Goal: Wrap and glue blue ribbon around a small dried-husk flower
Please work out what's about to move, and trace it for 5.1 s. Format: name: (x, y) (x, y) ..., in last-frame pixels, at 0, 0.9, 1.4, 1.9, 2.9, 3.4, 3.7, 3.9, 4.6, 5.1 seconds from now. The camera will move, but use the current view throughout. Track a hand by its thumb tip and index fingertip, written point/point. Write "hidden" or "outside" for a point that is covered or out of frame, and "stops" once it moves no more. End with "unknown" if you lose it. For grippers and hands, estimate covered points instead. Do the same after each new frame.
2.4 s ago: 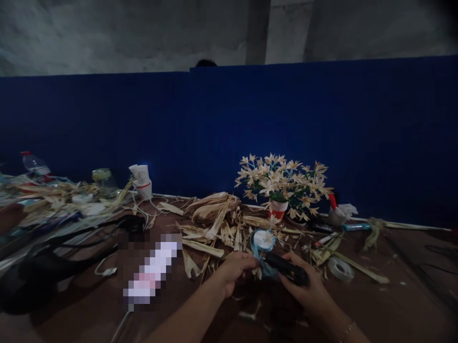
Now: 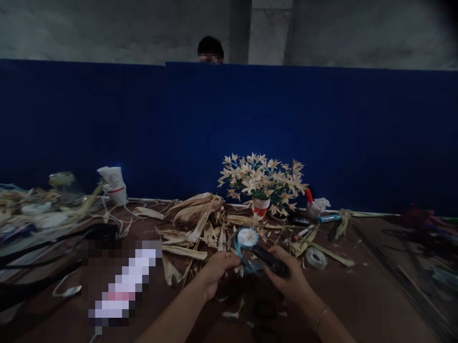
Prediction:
black hot glue gun: (270, 261) (314, 263) (323, 271) stops
small dried-husk flower: (240, 269) (240, 271) (241, 272) (245, 266) (255, 263) (251, 261) (251, 263) (252, 261) (244, 259) (244, 260)
right hand: (267, 265)/(266, 263) (330, 276)/(323, 262) (256, 272)/(250, 268) (257, 277)/(252, 278) (262, 276)/(259, 280) (256, 269)/(255, 272) (264, 257)/(257, 246) (279, 242)/(272, 235) (250, 256)/(247, 259) (249, 258)/(245, 260)

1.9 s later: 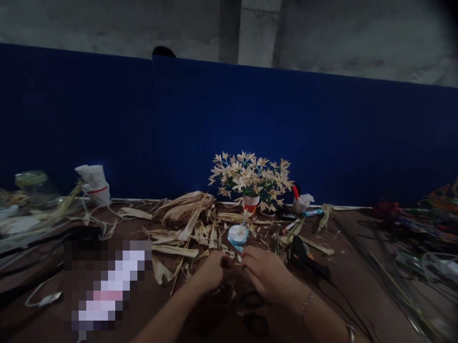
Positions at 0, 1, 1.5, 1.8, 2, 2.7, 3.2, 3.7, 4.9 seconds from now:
small dried-husk flower: (237, 259) (246, 256) (242, 255) (242, 256) (243, 255) (236, 253) (236, 254) (237, 253) (229, 254)
right hand: (248, 269)/(243, 270) (252, 268)/(250, 271) (247, 262)/(247, 265) (254, 250)/(249, 240) (269, 235)/(262, 229) (241, 250)/(238, 253) (241, 252)/(237, 254) (242, 251)/(240, 254) (244, 249)/(244, 261)

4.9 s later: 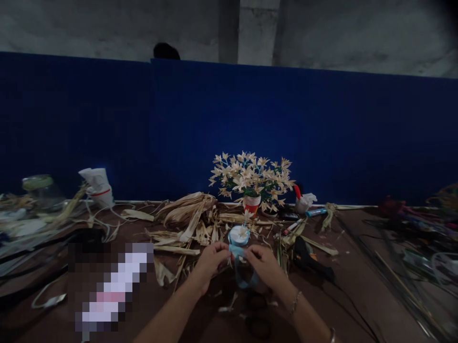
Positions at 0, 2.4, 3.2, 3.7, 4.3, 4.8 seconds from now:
small dried-husk flower: (230, 255) (222, 248) (225, 250) (227, 252) (228, 253) (230, 254)
black scissors: (254, 313) (233, 262) (235, 263) (237, 263) stops
left hand: (232, 253)/(231, 256) (217, 241)/(217, 242) (221, 246)/(218, 245) (224, 246)/(220, 248) stops
right hand: (246, 250)/(246, 262) (228, 267)/(227, 260) (234, 272)/(232, 255) (234, 269)/(230, 255) stops

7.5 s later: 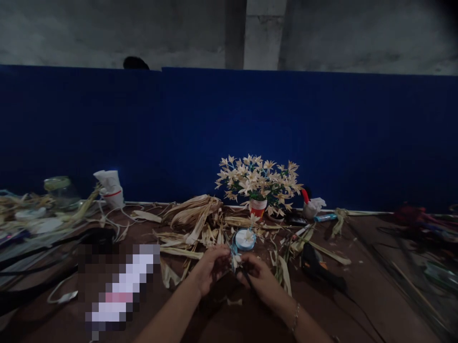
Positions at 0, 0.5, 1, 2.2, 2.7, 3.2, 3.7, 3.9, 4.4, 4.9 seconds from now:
small dried-husk flower: (235, 260) (235, 260) hidden (234, 257) (221, 240) (238, 255) (244, 258) (244, 257) (242, 223) (234, 225)
black scissors: (243, 272) (243, 272) (242, 271) (246, 269) (246, 291) hidden hidden hidden (253, 308) (253, 308)
right hand: (238, 277)/(238, 264) (236, 278)/(236, 264) (236, 279)/(236, 266) (240, 274)/(242, 261) (259, 306)/(248, 283) (242, 262)/(242, 251) (244, 265)/(245, 262) (246, 262)/(245, 260) (247, 231)/(245, 232) (238, 233)/(238, 235)

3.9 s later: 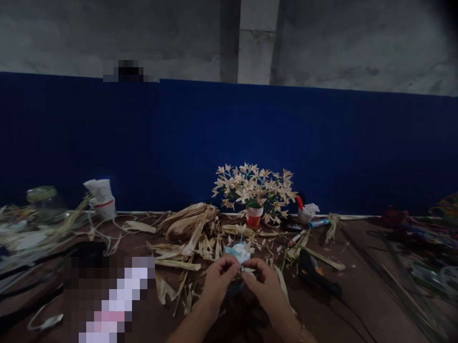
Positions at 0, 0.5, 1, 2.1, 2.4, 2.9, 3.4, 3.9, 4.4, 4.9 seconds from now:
small dried-husk flower: (243, 268) (240, 232) (231, 234) hidden hidden hidden hidden hidden hidden hidden
left hand: (240, 264)/(238, 269) (238, 291)/(245, 283) (236, 288)/(236, 285) (227, 289)/(229, 291) (231, 285)/(238, 281) (246, 306)/(251, 305) (208, 255)/(217, 248) (203, 236)/(204, 236) (203, 237)/(204, 241) (216, 262)/(226, 255)
right hand: (245, 273)/(244, 270) (245, 240)/(243, 241) (236, 242)/(236, 244) (257, 253)/(254, 256) (285, 244)/(283, 252) (280, 254)/(277, 256) (261, 285)/(251, 278) (267, 288)/(263, 291) (268, 284)/(262, 287) (264, 295)/(257, 306)

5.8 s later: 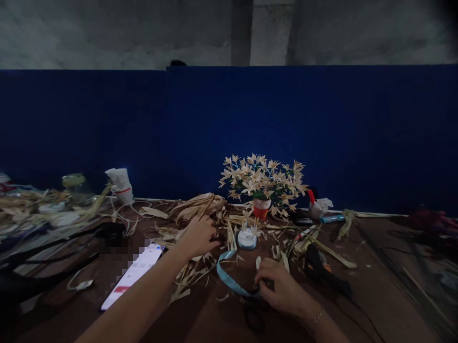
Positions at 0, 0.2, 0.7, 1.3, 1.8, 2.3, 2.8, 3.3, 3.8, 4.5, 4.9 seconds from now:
left hand: (217, 241)/(214, 239) (213, 224)/(217, 223) (225, 235)/(230, 236) (220, 235)/(221, 235) (245, 247)/(250, 246) (261, 259)/(267, 260) (255, 254)/(255, 256) (247, 253)/(247, 253) (243, 252)/(246, 251) (245, 256)/(246, 254) (245, 255)/(246, 255)
right hand: (264, 282)/(257, 289) (263, 280)/(256, 286) (278, 254)/(273, 255) (287, 253)/(286, 259) (281, 255)/(283, 263) (278, 249)/(277, 256) (295, 252)/(286, 249) (298, 280)/(292, 277) (299, 283)/(297, 280) (273, 240)/(271, 237) (275, 245)/(273, 243)

